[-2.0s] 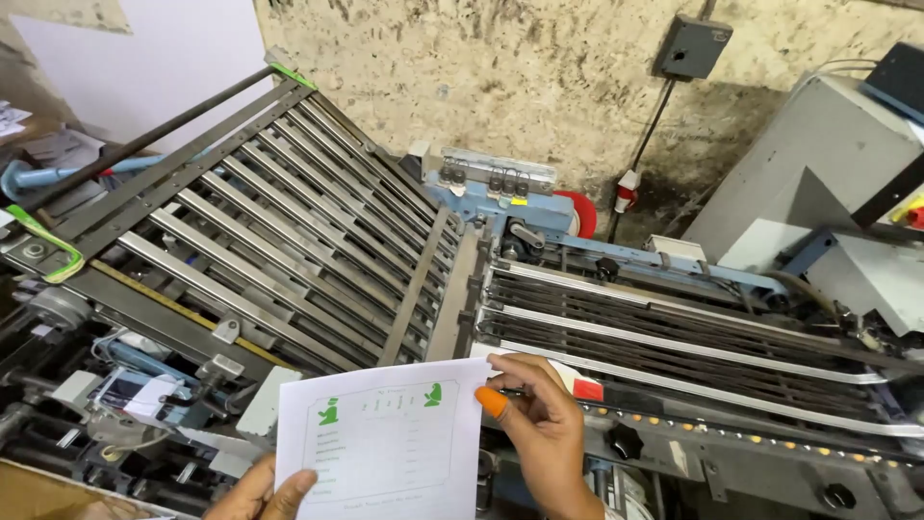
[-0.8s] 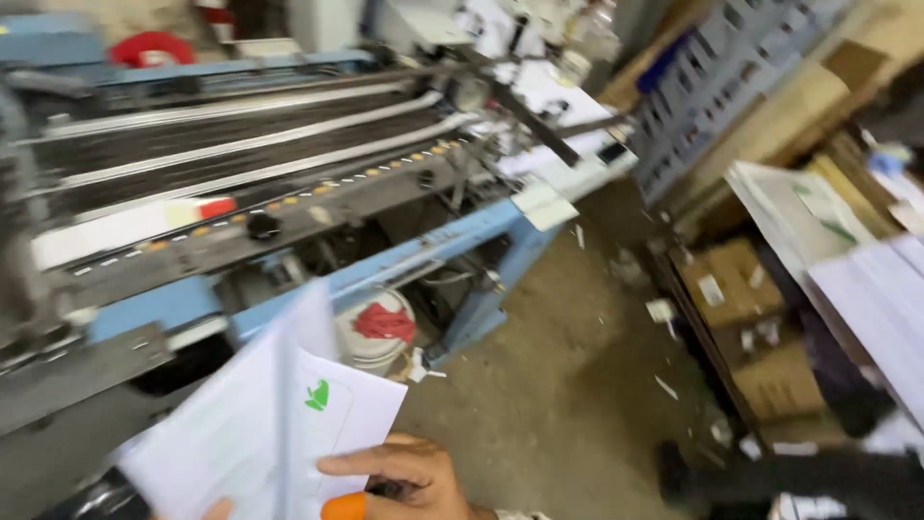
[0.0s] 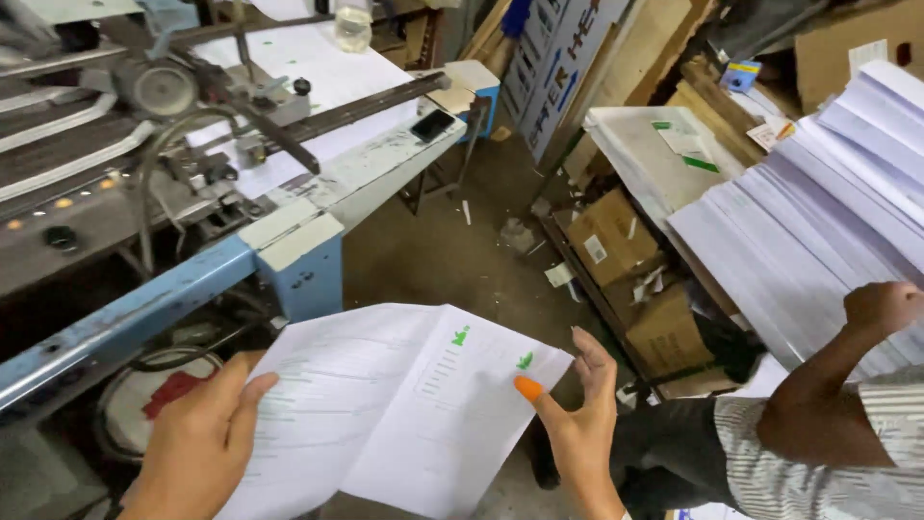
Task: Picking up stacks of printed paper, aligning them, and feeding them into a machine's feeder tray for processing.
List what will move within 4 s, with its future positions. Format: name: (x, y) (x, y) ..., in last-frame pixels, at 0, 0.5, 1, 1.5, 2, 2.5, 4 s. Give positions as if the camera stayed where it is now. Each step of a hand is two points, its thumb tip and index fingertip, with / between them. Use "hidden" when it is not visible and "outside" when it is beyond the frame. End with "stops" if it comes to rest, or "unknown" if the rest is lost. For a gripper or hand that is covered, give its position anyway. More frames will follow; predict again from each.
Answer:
white sheets with green print: (390, 409) (467, 229) (592, 168) (630, 106) (675, 75) (710, 60) (680, 74)
left hand: (263, 390)/(263, 366) (428, 202)/(424, 167) (529, 165)/(526, 164) (589, 79)/(590, 86) (649, 56)/(649, 64) (693, 63)/(693, 70) (662, 76)/(673, 77)
right hand: (519, 379)/(568, 335) (541, 235)/(544, 240) (652, 183)/(652, 185) (673, 134)/(677, 135) (706, 83)/(723, 98) (694, 62)/(702, 65) (675, 74)/(678, 76)

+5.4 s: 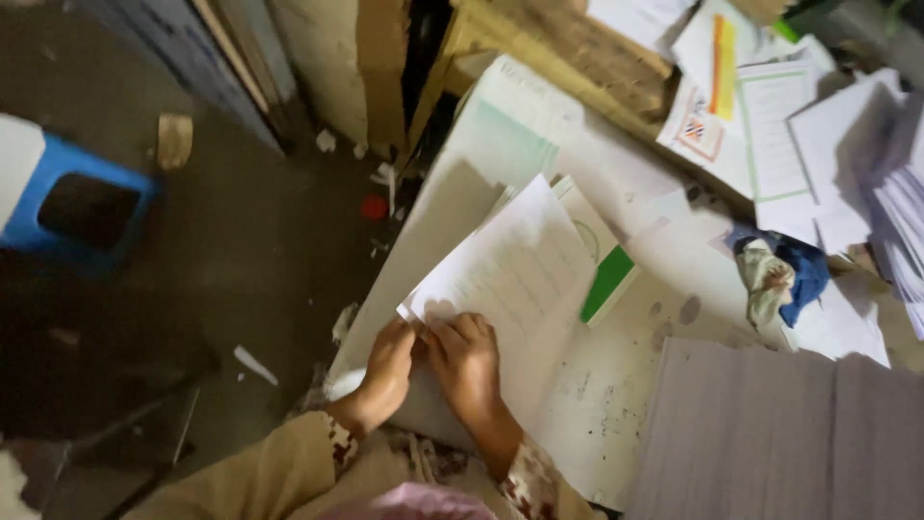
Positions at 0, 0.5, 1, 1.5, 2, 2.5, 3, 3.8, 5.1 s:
white sheets with green print: (505, 282) (474, 283) (460, 278) (468, 273) (475, 311) (484, 326) (458, 340) (450, 335) (450, 331)
green and white booklet with square logo: (539, 238) (539, 238) (539, 238) (539, 238) (539, 238) (539, 238) (539, 238) (602, 260) (633, 275)
left hand: (418, 327)/(421, 326) (396, 365)/(402, 346) (386, 360)/(395, 340) (429, 347)/(409, 326) (400, 278)/(392, 267) (424, 279)/(412, 275) (413, 299)/(384, 296) (402, 295)/(375, 299) (406, 296)/(392, 298)
right hand: (433, 333)/(431, 325) (406, 329)/(405, 313) (406, 325)/(406, 318) (430, 321)/(426, 313) (553, 312)/(563, 300) (578, 359)/(614, 314) (521, 388)/(549, 362) (630, 279)/(665, 271) (502, 351)/(526, 321)

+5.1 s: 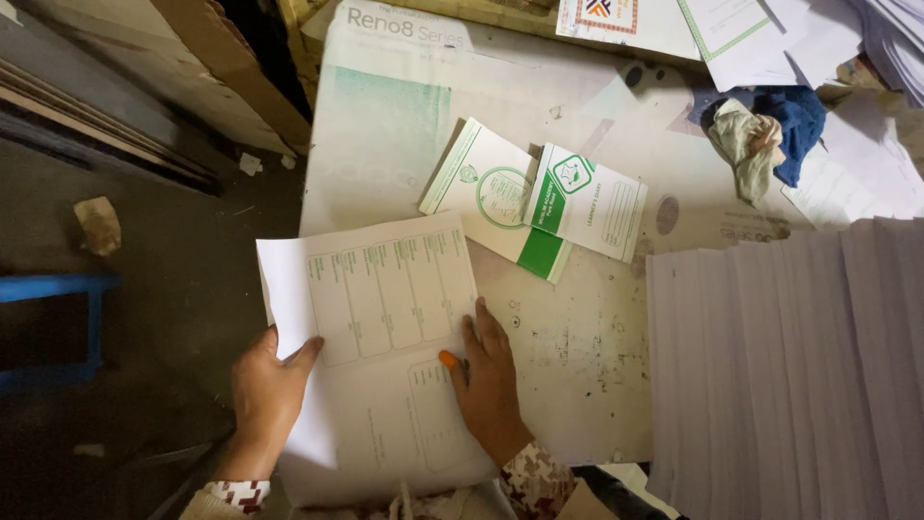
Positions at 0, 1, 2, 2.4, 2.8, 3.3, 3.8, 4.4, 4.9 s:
white sheets with green print: (383, 358) (378, 358) (373, 362) (377, 357) (367, 370) (309, 386) (283, 436) (308, 483) (331, 467)
left hand: (317, 341)/(305, 347) (321, 341)/(285, 325) (290, 336)/(276, 323) (286, 275)/(273, 296) (265, 305)/(255, 320) (139, 365)/(127, 337) (153, 342)/(145, 327) (135, 344)/(137, 334) (204, 309)/(212, 299)
right hand: (453, 355)/(466, 314) (452, 305)/(454, 271) (447, 311)/(458, 269) (448, 311)/(461, 270) (463, 300)/(483, 256) (379, 347)/(388, 312) outside/(239, 457) outside outside

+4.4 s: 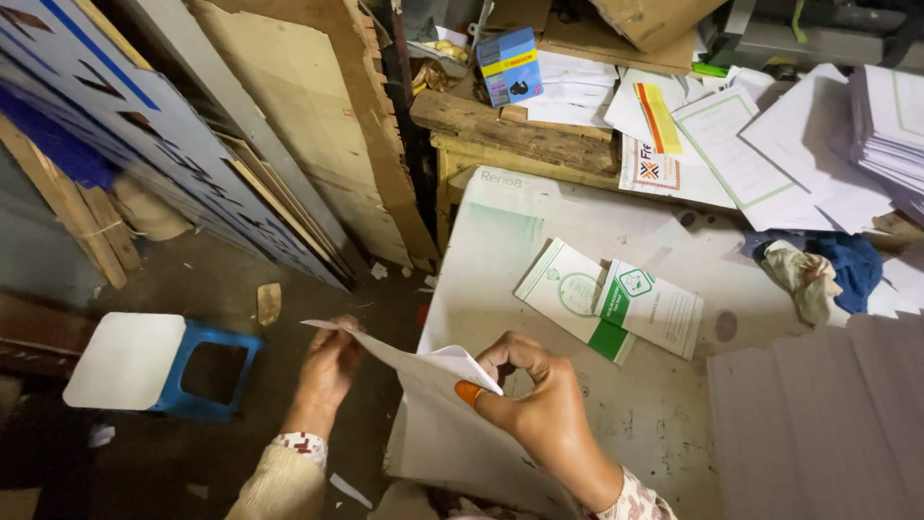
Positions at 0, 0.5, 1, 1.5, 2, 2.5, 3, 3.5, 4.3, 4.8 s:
white sheets with green print: (440, 412) (453, 408) (472, 380) (458, 383) (458, 372) (460, 373) (462, 377) (458, 379) (398, 379) (373, 379)
left hand: (346, 331)/(347, 327) (379, 323)/(385, 318) (385, 321)/(382, 314) (389, 331)/(377, 332) (391, 331)/(383, 332) (390, 332)/(382, 331) (387, 336)/(377, 334) (382, 336)/(378, 335) (307, 365)/(301, 351) (260, 381)/(256, 365)
right hand: (465, 389)/(478, 387) (454, 397)/(484, 388) (525, 298)/(554, 303) (475, 371)/(491, 351) (482, 314)/(503, 297) (478, 290)/(494, 269) (527, 365)/(538, 350) (582, 469)/(586, 436) (485, 319)/(488, 288) (457, 335)/(465, 332)

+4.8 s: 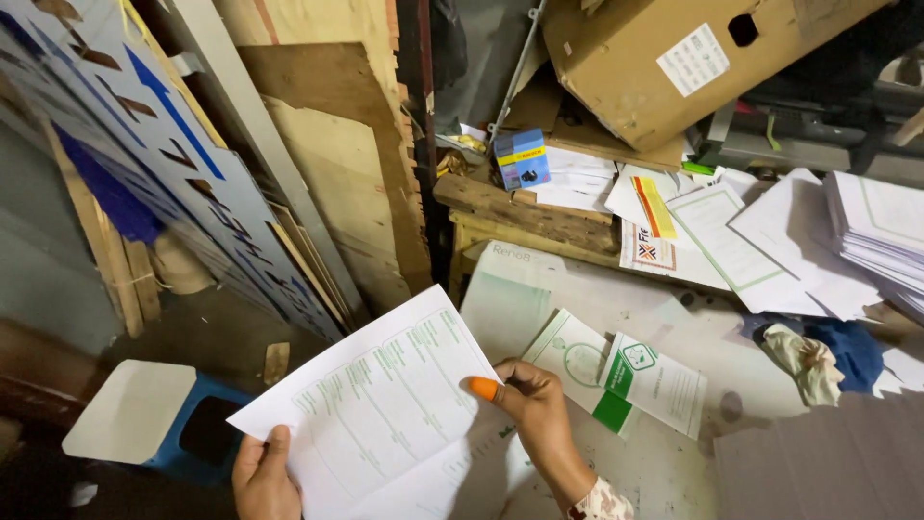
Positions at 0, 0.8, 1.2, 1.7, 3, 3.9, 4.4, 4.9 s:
white sheets with green print: (390, 426) (391, 371) (417, 364) (427, 355) (488, 453) stops
left hand: (283, 424)/(279, 409) (358, 298)/(361, 298) (403, 255)/(410, 255) (407, 251)/(408, 250) (418, 415)/(415, 405) (414, 434)/(418, 429) (428, 445)/(423, 434) (433, 435)/(425, 430)
right hand: (472, 385)/(479, 383) (443, 433)/(428, 425) (454, 448)/(443, 453) (477, 439)/(462, 446) (547, 415)/(567, 402) (560, 459)/(582, 437) (561, 458)/(580, 437) (554, 460)/(579, 439)

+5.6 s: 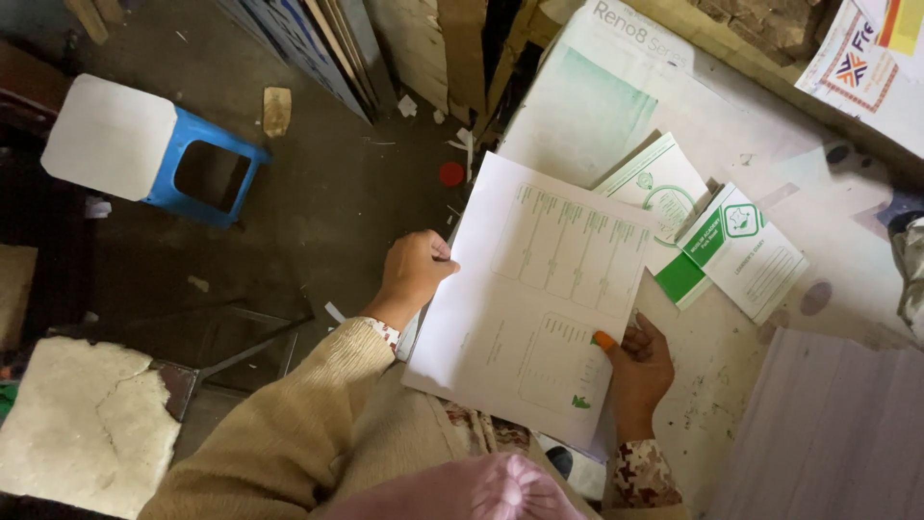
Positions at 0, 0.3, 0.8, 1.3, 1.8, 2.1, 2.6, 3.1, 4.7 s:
green and white booklet with circle design: (663, 209) (663, 209) (663, 209) (663, 209) (663, 209) (663, 209) (663, 209) (692, 172) (699, 178)
left hand: (456, 266)/(449, 257) (454, 267)/(448, 257) (453, 266)/(449, 256) (452, 268)/(439, 245) (466, 281)/(502, 264) stops
right hand: (596, 332)/(638, 317) (595, 333)/(636, 319) (591, 337)/(633, 319) (593, 339)/(626, 322) (555, 385)/(583, 354) (589, 362)/(623, 333) (616, 271)/(649, 252) (623, 226)/(657, 203) (596, 370)/(624, 371)

